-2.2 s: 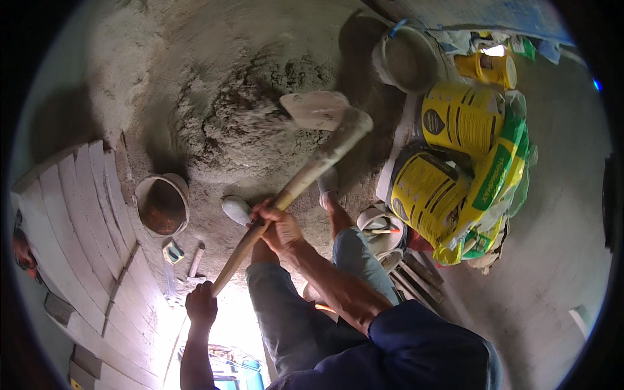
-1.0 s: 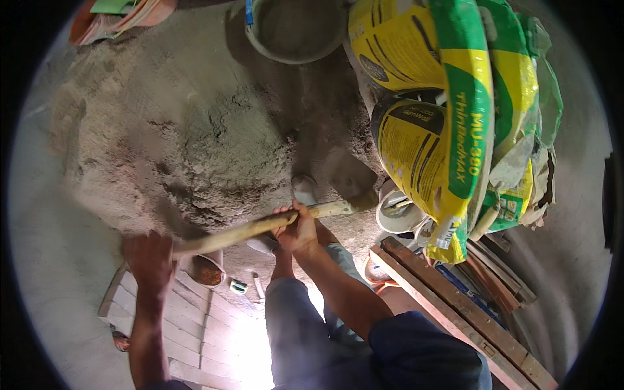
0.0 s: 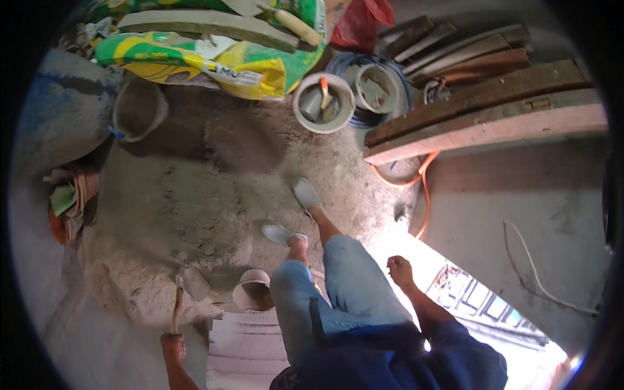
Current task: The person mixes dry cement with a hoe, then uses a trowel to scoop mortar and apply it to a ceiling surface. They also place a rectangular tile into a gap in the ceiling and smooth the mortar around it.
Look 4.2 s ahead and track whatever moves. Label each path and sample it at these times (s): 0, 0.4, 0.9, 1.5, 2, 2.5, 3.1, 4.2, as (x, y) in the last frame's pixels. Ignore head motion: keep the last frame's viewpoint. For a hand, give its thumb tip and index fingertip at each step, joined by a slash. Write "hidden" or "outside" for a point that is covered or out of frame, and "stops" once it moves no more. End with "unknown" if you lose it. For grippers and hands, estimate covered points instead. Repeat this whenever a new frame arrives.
wooden-handled hoe: (177, 306) (180, 301) (178, 297) (179, 294) (179, 298) (180, 283) (175, 288) (175, 287)
wooden-handled trowel: (271, 12) (278, 7) (308, 7) (342, 173) (307, 133) (300, 112) (279, 101) (269, 116)
left hand: (179, 337)/(175, 337) (184, 328)/(180, 327) (185, 322)/(182, 320) (184, 341)/(178, 338) (184, 346)/(174, 336) (186, 326)/(178, 326) (183, 331)/(175, 332) (183, 325)/(177, 328)
right hand: (388, 260)/(387, 262) (298, 34)/(306, 29) (307, 34)/(316, 20) (331, 184)/(334, 183) (292, 156)/(302, 152) (276, 135)/(290, 126) (269, 120)/(275, 121) (262, 131)/(265, 128)

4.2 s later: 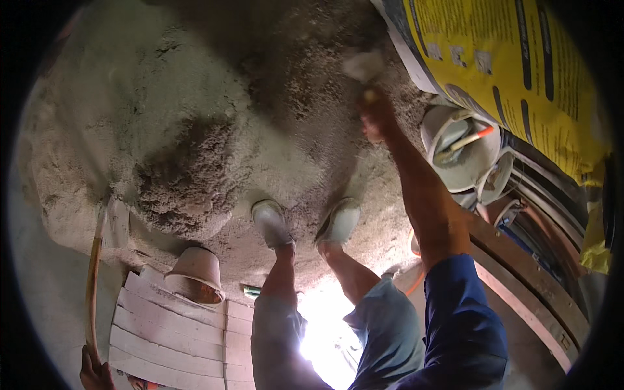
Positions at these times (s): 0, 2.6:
wooden-handled trowel: (367, 78) outside
right hand: (360, 99)/(365, 97) outside

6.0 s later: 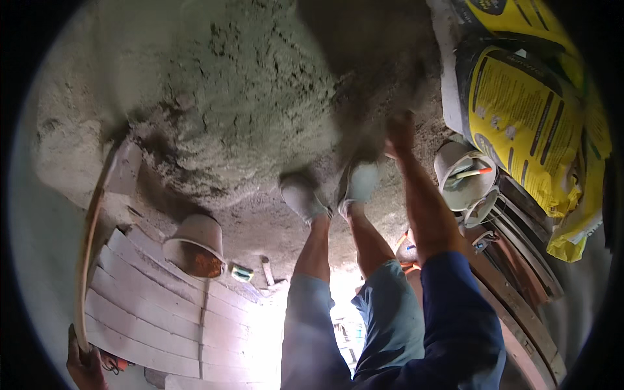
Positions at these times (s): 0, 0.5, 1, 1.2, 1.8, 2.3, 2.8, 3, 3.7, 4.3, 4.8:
wooden-handled hoe: (92, 219) (95, 229) (97, 233) (97, 249) (95, 225) (93, 218) (89, 217) (86, 212) (85, 220) (91, 233) (129, 276)
wooden-handled trowel: (402, 102) (286, 129) (332, 123) (330, 132) (375, 154) (423, 189) (430, 156) (424, 174) (420, 183) (452, 147) (451, 162)
white bucket with a brush inside: (464, 175) (464, 175) (464, 175) (464, 175) (464, 175) (464, 175) (469, 181) (469, 182) (466, 191) stops
left hand: (94, 356)/(76, 325) (99, 347)/(79, 317) (109, 352)/(86, 326) (110, 350)/(88, 325) (94, 337)/(77, 311) (87, 328)/(72, 300) (75, 329)/(60, 302) (67, 323)/(53, 295) (70, 322)/(57, 294) (94, 337)/(83, 315) (185, 331)/(178, 320)
right hand: (388, 133)/(397, 119) (297, 168)/(301, 157) (319, 145)/(323, 146) (314, 160)/(323, 154) (363, 183)/(370, 171) (410, 217)/(416, 206) (423, 186)/(425, 173) (427, 204)/(427, 192) (408, 205)/(410, 200) (443, 166)/(451, 153) (310, 255)/(306, 235)

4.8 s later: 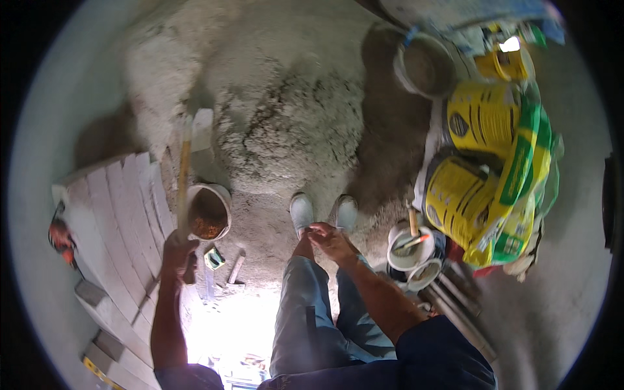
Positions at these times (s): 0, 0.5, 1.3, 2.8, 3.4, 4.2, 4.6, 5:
wooden-handled hoe: (183, 175) (299, 183) (354, 161) (301, 117) (289, 124) (253, 126) (313, 174) (322, 59)
left hand: (196, 242)/(190, 234) (345, 289)/(325, 280) (362, 240)/(349, 221) (334, 200)/(327, 195) (336, 200)/(330, 197) (280, 178)/(268, 169) (363, 270)/(353, 264) (328, 114)/(321, 108)
right hand: (310, 236)/(309, 226) (280, 171)/(289, 165) (345, 139)/(347, 139) (282, 105)/(291, 96) (284, 133)/(294, 108) (240, 111)/(247, 122) (316, 208)/(325, 219) (312, 48)/(316, 64)

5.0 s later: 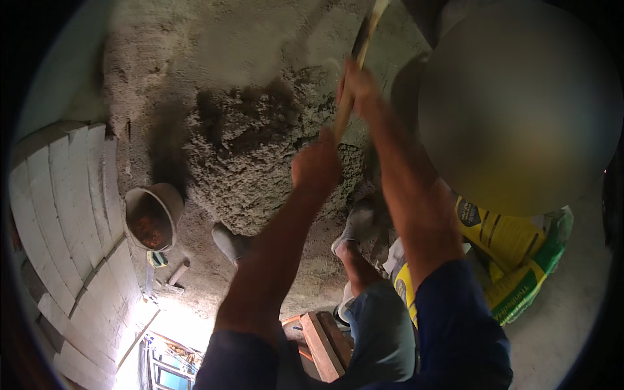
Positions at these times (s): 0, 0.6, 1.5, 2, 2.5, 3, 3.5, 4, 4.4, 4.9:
wooden-handled hoe: (352, 78) (356, 182) (326, 127) (388, 186) (357, 247) (210, 316) (122, 375) (116, 140) (82, 167) (102, 329)
left hand: (330, 155)/(325, 142) (326, 294)/(320, 277) (324, 248)/(317, 230) (346, 313)/(344, 301) (396, 345)/(391, 337) (207, 365)/(210, 347) (259, 382)/(237, 345) (286, 376)/(273, 358) (273, 378)/(268, 366) (246, 371)/(252, 359)
right hand: (345, 58)/(342, 81) (332, 207)/(333, 223) (322, 108)/(332, 111) (356, 196)/(362, 203) (361, 199)/(371, 186) (256, 268)/(267, 268) (259, 229)/(281, 208) outside (278, 34)/(283, 25) (235, 381)/(246, 370)

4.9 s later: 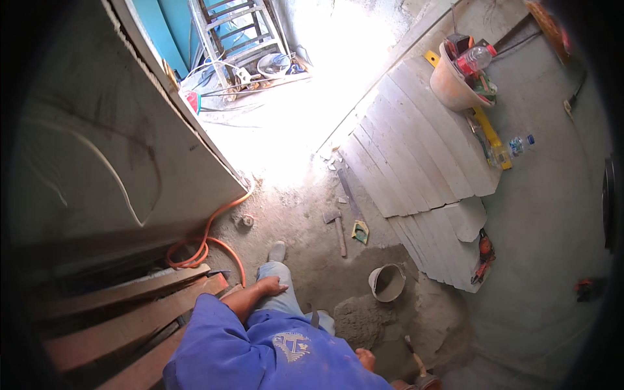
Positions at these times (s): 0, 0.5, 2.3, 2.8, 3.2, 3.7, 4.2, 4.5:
left hand: (288, 288)/(277, 280) (266, 258)/(257, 255) (287, 144)/(278, 153) (284, 145)/(277, 152) (283, 147)/(277, 155) (286, 138)/(281, 147) (284, 139)/(277, 145) (282, 137)/(276, 143)
right hand: (361, 348)/(357, 349) (352, 306)/(351, 306) (364, 182)/(363, 188) (358, 191)/(357, 197) (357, 184)/(355, 189) (350, 180)/(350, 187) (347, 178)/(346, 184) (346, 172)/(346, 178)

